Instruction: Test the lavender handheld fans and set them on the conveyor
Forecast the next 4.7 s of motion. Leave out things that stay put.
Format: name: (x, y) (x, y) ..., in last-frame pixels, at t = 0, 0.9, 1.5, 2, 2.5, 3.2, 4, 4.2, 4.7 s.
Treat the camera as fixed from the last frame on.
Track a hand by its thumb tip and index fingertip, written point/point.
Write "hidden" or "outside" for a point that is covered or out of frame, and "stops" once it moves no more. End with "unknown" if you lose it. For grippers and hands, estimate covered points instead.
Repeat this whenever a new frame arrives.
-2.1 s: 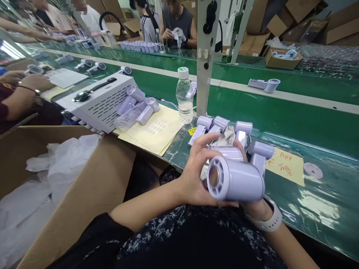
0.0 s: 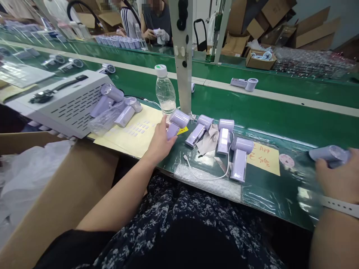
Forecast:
lavender handheld fan: (176, 124) (142, 136) (171, 129) (168, 139) (166, 144) (168, 138) (178, 165) (183, 168) (188, 176)
lavender handheld fan: (241, 157) (150, 131) (198, 124) (180, 131) (177, 132) (178, 152) (196, 166) (196, 178) (209, 187)
off-white wiping cloth: (208, 140) (208, 140) (208, 140) (208, 140) (208, 140) (208, 140) (206, 159) (209, 149) (210, 155)
white charging cable: (216, 178) (227, 156) (231, 161) (223, 163) (220, 163) (220, 165) hidden hidden hidden
left hand: (179, 135)/(171, 116) (106, 129)/(152, 138) (163, 119)/(186, 136) (144, 128)/(177, 141) (140, 144)/(179, 148) (157, 141)/(181, 143) (153, 158)/(187, 177) (161, 160)/(192, 180) (177, 154)/(196, 190)

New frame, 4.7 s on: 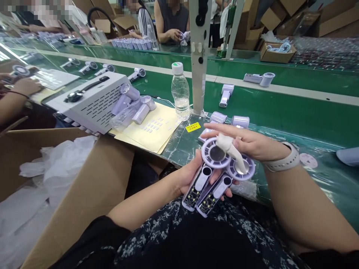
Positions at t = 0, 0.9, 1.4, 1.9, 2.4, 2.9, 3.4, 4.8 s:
lavender handheld fan: (206, 170) (194, 162) (184, 132) (198, 144) (201, 144) (198, 145) (200, 143) (212, 149)
lavender handheld fan: (227, 182) (211, 155) (226, 147) (239, 151) (240, 145) (241, 147) (240, 148) (242, 156)
off-white wiping cloth: (231, 150) hidden hidden (222, 133) stops
left hand: (195, 149)/(213, 185) (188, 168)/(207, 169) (185, 137)/(197, 138) (209, 162)/(208, 145) (208, 161)/(210, 144) (207, 157)/(206, 145) (208, 154)/(205, 147) (208, 150)/(214, 145)
right hand: (228, 148)/(204, 134) (219, 143)/(214, 127) (223, 168)/(220, 151) (232, 167)/(229, 152) (232, 157)/(231, 150) (234, 161)/(231, 152) (235, 155)/(231, 149) (248, 150)/(232, 157)

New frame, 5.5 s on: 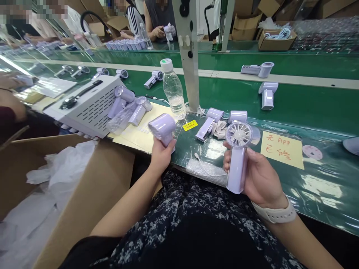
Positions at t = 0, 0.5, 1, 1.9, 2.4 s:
lavender handheld fan: (163, 132) (173, 134) (193, 146) (173, 136) (199, 148)
lavender handheld fan: (240, 153) (232, 154) (236, 156) (235, 155) (241, 151)
left hand: (176, 139)/(166, 135) (182, 143)/(180, 138) (193, 152)/(199, 148) (169, 139)/(185, 135) (205, 165)/(210, 146)
right hand: (244, 145)/(227, 145) (237, 149)/(225, 153) (239, 148)/(227, 151) (236, 148)/(227, 151) (248, 145)/(231, 150)

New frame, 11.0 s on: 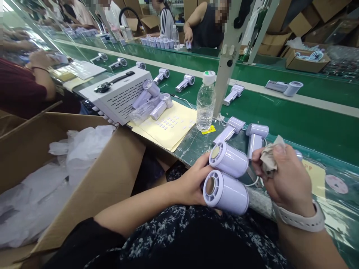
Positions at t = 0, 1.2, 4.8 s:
lavender handheld fan: (225, 194) (220, 183) (206, 156)
off-white wiping cloth: (270, 158) (274, 145) (197, 144)
left hand: (223, 218)/(226, 174) (214, 191)/(223, 194) (213, 146)/(212, 150)
right hand: (266, 144)/(259, 151) (267, 136)/(255, 144) unknown

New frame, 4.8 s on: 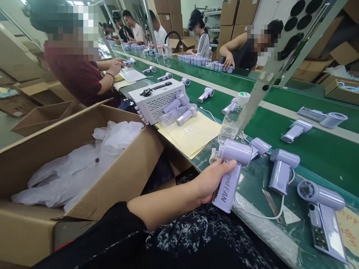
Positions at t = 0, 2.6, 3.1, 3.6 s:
lavender handheld fan: (323, 214) (323, 214) (323, 203) (340, 210)
lavender handheld fan: (296, 131) (326, 147) (354, 208) outside

